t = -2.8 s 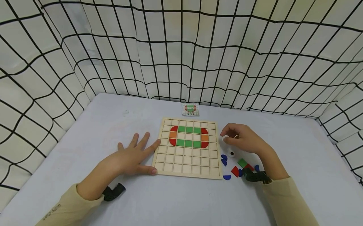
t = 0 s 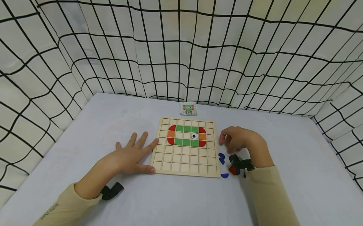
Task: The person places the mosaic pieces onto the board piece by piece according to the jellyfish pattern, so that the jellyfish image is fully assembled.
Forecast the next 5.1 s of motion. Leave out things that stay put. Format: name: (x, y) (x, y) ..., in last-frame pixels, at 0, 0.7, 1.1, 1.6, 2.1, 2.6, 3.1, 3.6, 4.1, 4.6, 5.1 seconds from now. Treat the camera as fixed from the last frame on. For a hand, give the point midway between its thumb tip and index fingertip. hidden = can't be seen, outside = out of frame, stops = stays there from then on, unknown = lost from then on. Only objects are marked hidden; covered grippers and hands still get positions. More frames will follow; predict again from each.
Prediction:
white googly eye piece: hidden (223, 144) (218, 140) (205, 138) (185, 136) (178, 135) stops
right hand: (217, 147) (215, 145) (212, 139) (197, 135) (178, 134) (171, 133) (170, 134) (173, 132) (201, 138) (223, 150) (224, 153)

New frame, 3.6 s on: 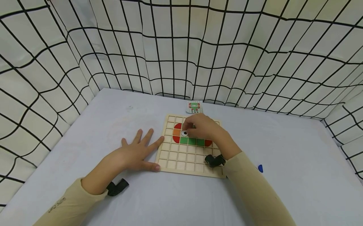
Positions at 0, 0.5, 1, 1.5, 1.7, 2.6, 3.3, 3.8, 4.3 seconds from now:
green square tile: hidden (246, 162) (246, 162) (246, 162) (246, 162) (236, 149) (206, 131) (199, 146) (195, 149)
right hand: (179, 131) (208, 137) (229, 151) (231, 153) (231, 155) (225, 150) (199, 131) (193, 143) (190, 146)

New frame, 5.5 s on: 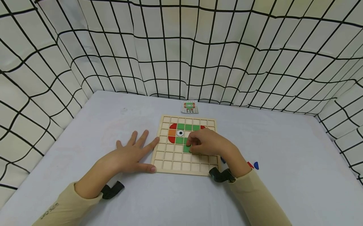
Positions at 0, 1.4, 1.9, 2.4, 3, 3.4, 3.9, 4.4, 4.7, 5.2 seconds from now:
red quarter-circle tile: hidden (231, 164) (232, 163) (212, 147) (197, 150) (195, 149) stops
right hand: (183, 148) (223, 164) (223, 163) (203, 147) (188, 149) (187, 147) stops

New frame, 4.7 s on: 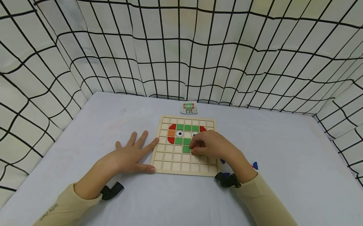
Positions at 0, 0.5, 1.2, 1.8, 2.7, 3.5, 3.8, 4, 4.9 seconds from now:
red quarter-circle tile: (248, 166) (248, 166) (248, 166) (242, 161) (225, 141) (179, 139) (177, 147) stops
right hand: (184, 151) (185, 150) (225, 151) (234, 160) (210, 144) (172, 139) (171, 146) (171, 147) (171, 149)

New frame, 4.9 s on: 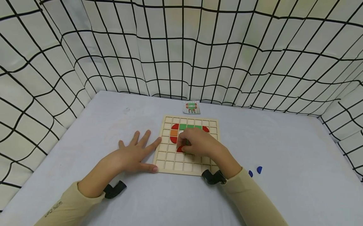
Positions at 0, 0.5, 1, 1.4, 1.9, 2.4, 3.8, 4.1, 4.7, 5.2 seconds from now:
blue semicircle tile: (225, 155) (225, 155) (225, 155) (225, 155) (225, 155) (225, 155) (218, 152) (208, 150) (196, 154) (198, 157)
right hand: (174, 149) (173, 149) (174, 148) (174, 148) (194, 140) (215, 151) (210, 153) (200, 151) (190, 154) (192, 156)

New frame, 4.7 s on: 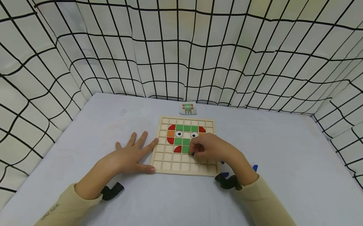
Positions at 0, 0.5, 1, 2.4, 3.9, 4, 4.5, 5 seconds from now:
blue semicircle tile: (222, 162) hidden hidden (220, 158) (200, 161) (200, 164) (202, 166) (199, 167)
right hand: (187, 154) (189, 156) (189, 158) (215, 158) (194, 160) (193, 162) (193, 163) (189, 162)

